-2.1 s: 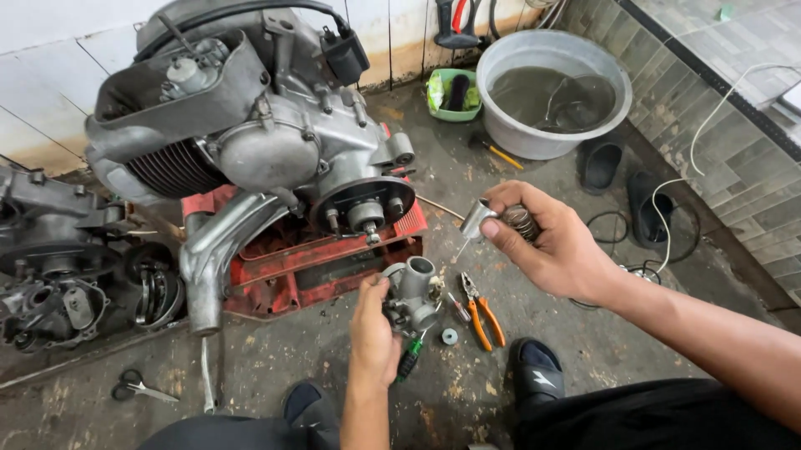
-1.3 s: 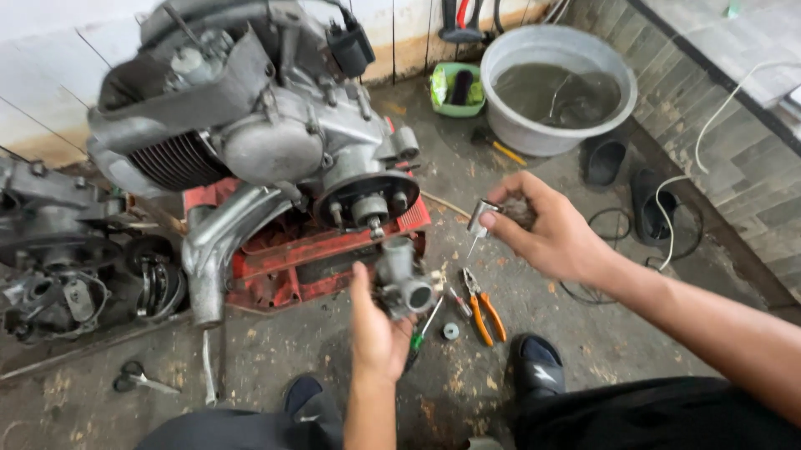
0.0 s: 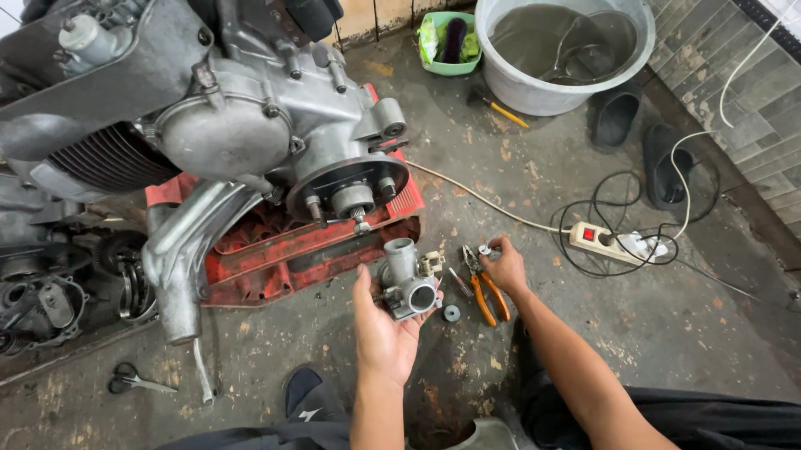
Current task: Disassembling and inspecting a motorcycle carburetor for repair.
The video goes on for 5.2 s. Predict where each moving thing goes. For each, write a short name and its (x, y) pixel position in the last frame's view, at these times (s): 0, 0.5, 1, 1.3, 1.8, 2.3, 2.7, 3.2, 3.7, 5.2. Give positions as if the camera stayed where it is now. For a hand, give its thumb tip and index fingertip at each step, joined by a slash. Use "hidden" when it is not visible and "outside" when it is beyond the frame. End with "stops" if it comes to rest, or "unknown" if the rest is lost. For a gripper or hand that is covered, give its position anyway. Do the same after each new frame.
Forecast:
gray metal carburetor body: (408, 281) (405, 285) (394, 302) (389, 329) (384, 381) (386, 310) (406, 294) (398, 281) (422, 314) (412, 320)
silver throttle slide with needle: (487, 251) (485, 261) (485, 261) (485, 261) (485, 261) (485, 261) (485, 261) (481, 253) (451, 216) (402, 306)
metal coil spring: hidden hidden (460, 214) (472, 248) (526, 295) (491, 227) hidden hidden hidden (452, 272)
left hand: (361, 271)/(401, 261) (355, 276)/(397, 262) (347, 289)/(384, 268) (351, 308)/(378, 270) (365, 367)/(370, 303) (351, 301)/(368, 264) (370, 282)/(386, 251) (355, 273)/(380, 246) (387, 283)/(405, 264) (421, 301)/(403, 265)
right hand: (484, 258)/(491, 247) (519, 216)/(515, 205) (464, 194)/(447, 153) (485, 209)/(486, 198) (575, 297)/(582, 249) (512, 188)/(497, 160) (482, 247)/(487, 230) (483, 259)/(484, 249) (467, 218)/(456, 203) (432, 301)/(415, 267)

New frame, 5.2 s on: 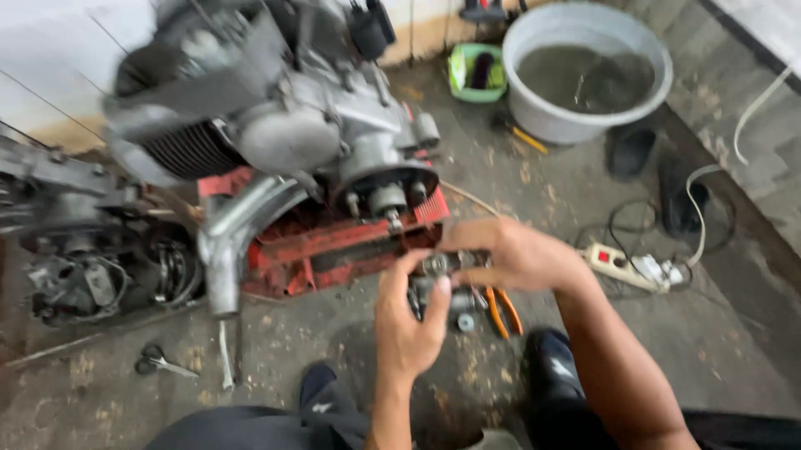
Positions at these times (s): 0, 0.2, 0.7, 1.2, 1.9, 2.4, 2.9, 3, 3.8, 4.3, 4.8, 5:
gray metal carburetor body: (438, 297) (459, 283) (478, 247) (460, 247) (459, 252) stops
silver throttle slide with needle: (439, 265) (568, 202) (649, 157) (623, 140) (595, 114) hidden hidden hidden hidden hidden (363, 208) (359, 198)
metal coil spring: (474, 260) (521, 227) (560, 213) (554, 220) (526, 205) (507, 188) (476, 230) (483, 242) (467, 193) (442, 219) (428, 225) (423, 227)
left hand: (445, 284)/(429, 254) (448, 277)/(446, 245) (498, 264)/(473, 239) (476, 273)/(459, 250) (469, 277)/(459, 252) (482, 260)/(456, 272) (452, 283)/(434, 182) (446, 284)/(428, 184) (421, 248)/(417, 206) (420, 250)/(411, 224) (419, 257)/(407, 236) (424, 255)/(406, 242)
right hand: (455, 285)/(441, 254) (490, 251)/(475, 229) (538, 221)/(535, 214) (531, 225)/(529, 216) (498, 215)/(494, 204) (487, 221)/(477, 196) (459, 270)/(423, 229) (468, 275)/(421, 228) (445, 223)/(445, 187) (452, 237)/(427, 210) (431, 241)/(415, 224) (441, 223)/(420, 205)

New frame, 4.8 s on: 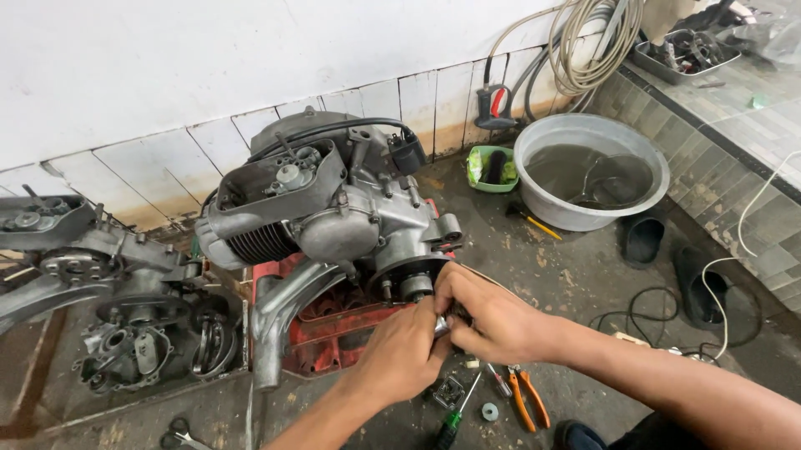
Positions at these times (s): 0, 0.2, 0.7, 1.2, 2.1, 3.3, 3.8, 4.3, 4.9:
metal coil spring: (456, 311) (451, 313) (453, 315) (443, 316) (450, 315) (437, 296) (439, 305) (436, 294) (432, 300)
left hand: (446, 338)/(435, 318) (451, 336)/(434, 324) (456, 338)/(439, 329) (447, 341)/(436, 329) (461, 343)/(451, 326) (421, 292)/(461, 300) (421, 290)/(456, 310) (421, 291)/(457, 305) (417, 290)/(449, 291)
right hand: (458, 325)/(445, 311) (466, 310)/(449, 295) (476, 300)/(436, 279) (459, 313)/(417, 306) (465, 292)/(443, 276) (448, 298)/(432, 277) (443, 306)/(425, 296) (453, 293)/(438, 270) (445, 323)/(422, 285)

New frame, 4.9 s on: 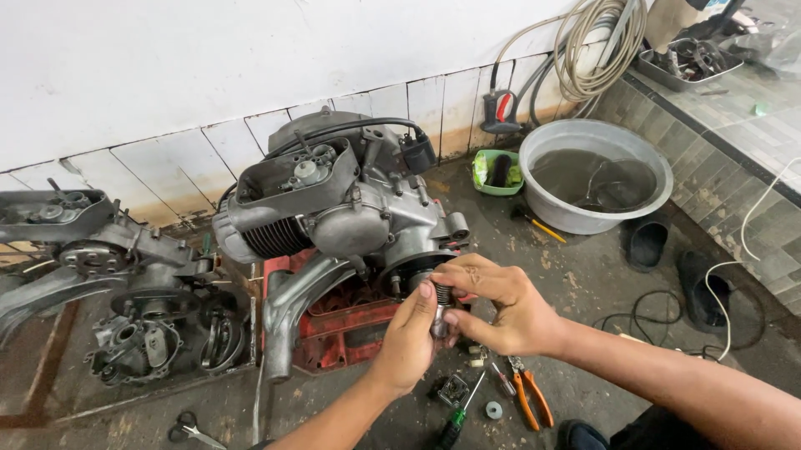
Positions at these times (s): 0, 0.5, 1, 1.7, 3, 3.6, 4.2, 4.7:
gray metal carburetor body: (488, 337) (488, 337) (488, 337) (488, 337) (488, 337) (495, 330) (529, 325) (445, 355)
silver throttle slide with needle: (441, 323) (441, 324) (450, 326) (454, 319) (528, 307) (577, 307) (578, 277) (551, 281)
metal coil spring: (443, 295) (444, 299) (456, 296) hidden (558, 304) hidden hidden (601, 291)
left hand: (427, 287)/(458, 288) (424, 287)/(457, 289) (446, 299)/(475, 307) (473, 327)/(472, 316) (508, 368)/(488, 327) (493, 342)/(481, 315) (530, 338)/(514, 304) (443, 385)/(435, 340)
right hand: (455, 318)/(433, 280) (455, 321)/(434, 289) (460, 301)/(442, 256) (520, 274)/(509, 258) (540, 318)/(543, 313) (583, 317)/(590, 319) (582, 288)/(588, 284) (565, 301)/(557, 243)

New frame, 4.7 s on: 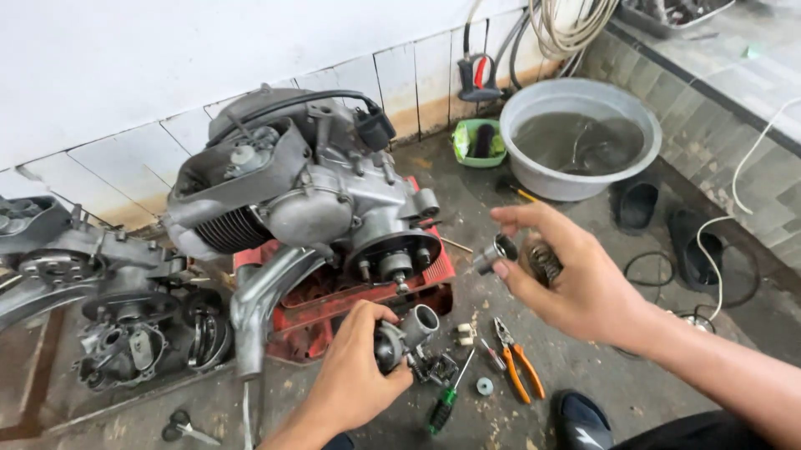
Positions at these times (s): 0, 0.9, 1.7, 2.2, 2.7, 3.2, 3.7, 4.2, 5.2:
gray metal carburetor body: (403, 336) (395, 360) (386, 355) (378, 343) stops
silver throttle slide with needle: (493, 255) (413, 322) (413, 313) (411, 312) (406, 338) (392, 355) (388, 357) (384, 358) hidden
metal coil spring: (543, 261) (458, 317) (458, 311) (452, 314) hidden hidden hidden hidden (372, 351)
left hand: (401, 367)/(391, 323) (399, 388)/(387, 347) (394, 375)/(380, 341) (385, 364)/(372, 322) (383, 361)/(373, 324) (380, 369)/(377, 328) (377, 370)/(377, 330) (375, 369)/(376, 332) (386, 369)/(381, 331)
right hand: (508, 275)/(498, 214) (430, 338)/(417, 305) (430, 334)/(416, 297) (425, 335)/(415, 295) (424, 356)/(403, 320) (408, 372)/(380, 343) (400, 372)/(375, 344) (393, 368)/(373, 343) (401, 351)/(389, 333)

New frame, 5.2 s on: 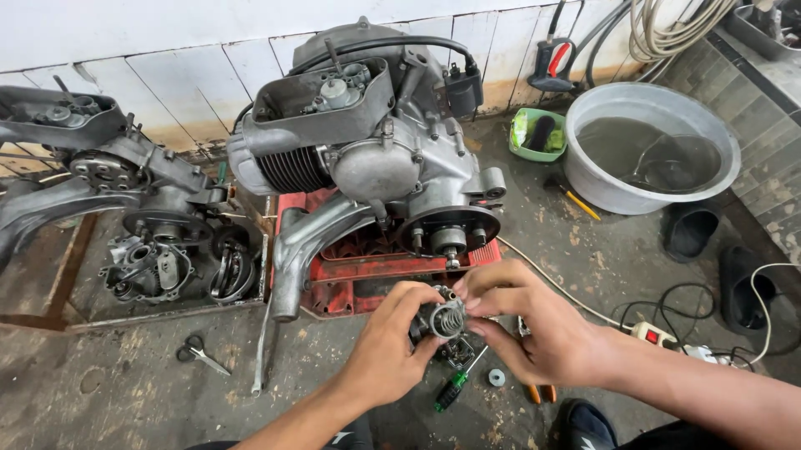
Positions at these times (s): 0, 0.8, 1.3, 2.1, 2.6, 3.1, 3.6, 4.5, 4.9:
gray metal carburetor body: (438, 319) (440, 317) (467, 333) (477, 330) (484, 332) (480, 338) stops
metal coil spring: (448, 320) (456, 308) (490, 330) (501, 318) (505, 296) (511, 296) (507, 302) hidden hidden
round gray carburetor cap: (496, 376) (496, 376) (496, 376) (522, 346) (548, 291) (540, 266) (535, 273) (498, 316) (492, 316)
left hand: (436, 342)/(441, 303) (442, 337)/(439, 302) (467, 357)/(471, 318) (477, 356)/(482, 314) (477, 350)/(489, 313) (475, 354)/(484, 321) (473, 354)/(480, 321) (475, 359)/(461, 347) (474, 357)/(462, 344)
right hand: (473, 327)/(476, 305) (510, 268)/(490, 244) (507, 372)/(514, 363) (522, 363)/(519, 352) (551, 311)/(539, 286) (556, 292)/(523, 250) (547, 303)/(513, 269) (519, 332)/(483, 309) (519, 333)/(479, 313)

